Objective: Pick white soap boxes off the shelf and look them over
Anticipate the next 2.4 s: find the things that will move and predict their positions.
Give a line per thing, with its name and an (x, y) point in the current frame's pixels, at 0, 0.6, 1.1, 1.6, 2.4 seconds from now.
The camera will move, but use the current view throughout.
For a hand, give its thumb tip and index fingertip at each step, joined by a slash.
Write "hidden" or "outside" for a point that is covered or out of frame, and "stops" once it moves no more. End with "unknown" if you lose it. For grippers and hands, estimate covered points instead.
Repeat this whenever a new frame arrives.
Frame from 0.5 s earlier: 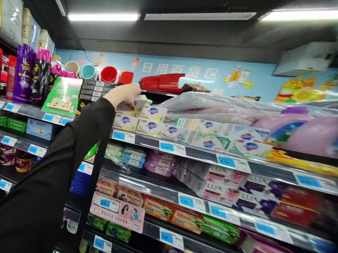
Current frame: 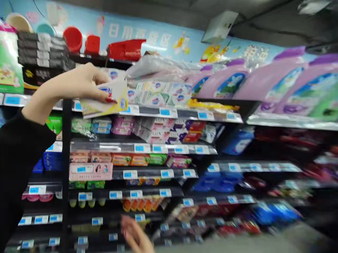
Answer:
white and yellow soap box: (106, 98) (121, 240) (117, 234) (114, 234) outside
left hand: (109, 103)/(106, 97) outside/(114, 210) (102, 236)/(103, 217) (101, 231)/(101, 215) outside/(106, 218)
right hand: (124, 217)/(123, 204) outside/(134, 223) (131, 239)/(124, 224) (128, 238)/(122, 224) outside/(114, 230)

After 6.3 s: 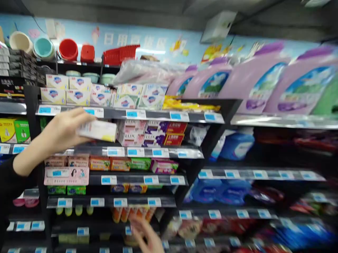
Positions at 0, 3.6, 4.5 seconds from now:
white and yellow soap box: (98, 131) hidden outside
white and yellow soap box: hidden (74, 141) (125, 238)
right hand: (132, 212)/(130, 200) (75, 144)/(77, 130) (108, 208)/(91, 213)

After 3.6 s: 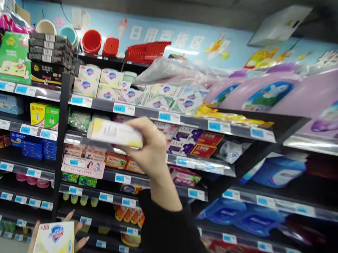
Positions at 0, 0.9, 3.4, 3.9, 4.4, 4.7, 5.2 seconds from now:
white and yellow soap box: hidden (64, 243) hidden hidden (57, 250) outside (59, 252)
white and yellow soap box: (115, 134) (149, 239) (102, 84) (100, 96) (106, 210) (134, 226) (111, 196)
right hand: (116, 137)/(121, 124) (131, 206)/(111, 207) (86, 94)/(91, 84) (103, 101)/(103, 88) (108, 198)/(115, 192) (134, 208)/(120, 204) (119, 188)/(106, 191)

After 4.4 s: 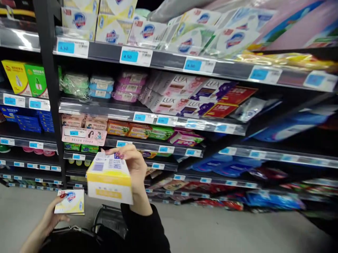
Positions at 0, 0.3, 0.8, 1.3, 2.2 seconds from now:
white and yellow soap box: (70, 202) (73, 205) (72, 203) (70, 207) (68, 214)
white and yellow soap box: (110, 179) (139, 189) (114, 163) (78, 200) (74, 203)
right hand: (112, 168)/(118, 160) (140, 174)/(123, 169) (122, 156)/(109, 159) (81, 188)/(82, 190) (81, 194)/(80, 194)

